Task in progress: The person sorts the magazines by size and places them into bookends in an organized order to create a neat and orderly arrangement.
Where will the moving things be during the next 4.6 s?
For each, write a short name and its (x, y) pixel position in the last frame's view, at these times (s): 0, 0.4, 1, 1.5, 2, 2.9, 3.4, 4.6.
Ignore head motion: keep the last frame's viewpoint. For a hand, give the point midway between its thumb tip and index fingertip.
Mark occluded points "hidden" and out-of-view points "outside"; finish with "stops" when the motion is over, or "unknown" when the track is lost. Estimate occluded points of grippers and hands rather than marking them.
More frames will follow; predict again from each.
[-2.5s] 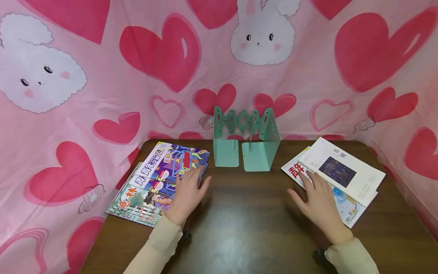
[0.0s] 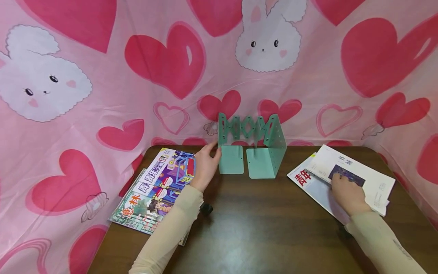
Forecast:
thick white magazine with dark square picture: (351, 177) (352, 177) (353, 178) (348, 169) (350, 162) (329, 163) (318, 166) (284, 148)
right hand: (340, 187) (341, 186) (340, 183) (353, 177) (364, 175) (346, 180) (337, 185) (297, 160)

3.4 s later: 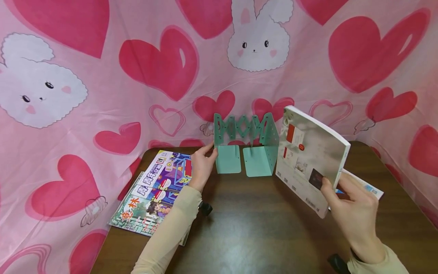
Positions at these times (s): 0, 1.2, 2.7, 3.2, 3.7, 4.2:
thick white magazine with dark square picture: (309, 160) (277, 144) (274, 138) (266, 134) (262, 135) (261, 137)
right hand: (328, 178) (290, 156) (286, 147) (275, 142) (269, 145) (266, 149)

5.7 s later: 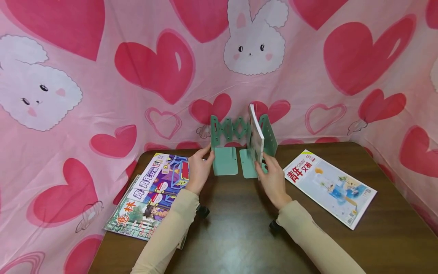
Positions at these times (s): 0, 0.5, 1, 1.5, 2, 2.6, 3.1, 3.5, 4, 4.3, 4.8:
thin magazine with red title, pale blue front and dark back cover: (328, 186) (328, 186) (328, 186) (328, 186) (328, 186) (328, 184) (329, 183) (333, 182) (331, 174) (323, 169) (323, 158)
right hand: (259, 158) (266, 165) (288, 175) (306, 188) (313, 197) (315, 200) (321, 196) (322, 194) (328, 186) (331, 183) (336, 182)

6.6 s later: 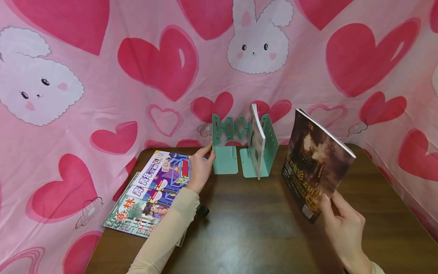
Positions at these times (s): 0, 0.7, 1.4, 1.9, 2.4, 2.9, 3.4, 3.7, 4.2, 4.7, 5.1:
thin magazine with red title, pale blue front and dark back cover: (314, 165) (305, 168) (290, 168) (276, 163) (263, 156) (253, 149) (248, 140) (244, 136) (241, 134) (239, 137) (238, 139)
right hand: (329, 193) (318, 201) (305, 201) (291, 192) (276, 181) (265, 171) (257, 159) (252, 154) (245, 152) (242, 153) (241, 157)

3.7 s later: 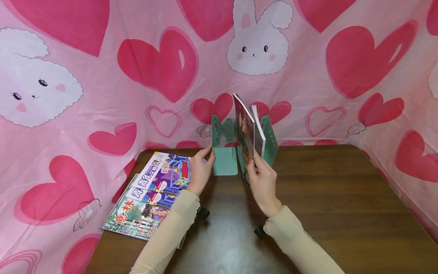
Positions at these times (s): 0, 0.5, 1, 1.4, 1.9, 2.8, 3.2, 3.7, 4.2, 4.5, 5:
thin magazine with red title, pale blue front and dark back cover: (244, 137) (241, 135) (239, 138) (237, 140) (237, 141) (240, 141) (238, 142) stops
right hand: (252, 155) (245, 154) (242, 155) (241, 158) (240, 161) (240, 166) (239, 163) (238, 162) (238, 165) (239, 167) (246, 172)

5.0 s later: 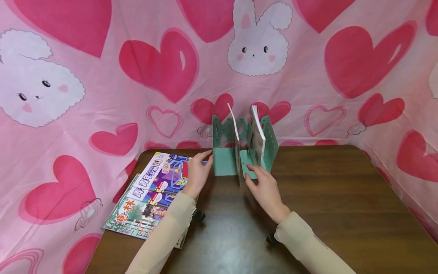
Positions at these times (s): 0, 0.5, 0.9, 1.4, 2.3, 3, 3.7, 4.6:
left hand: (212, 153) (213, 163) (217, 176) (217, 185) (218, 187) (216, 189) (187, 187) (142, 189)
right hand: (246, 172) (258, 176) (269, 180) (278, 184) (283, 148) (277, 140) stops

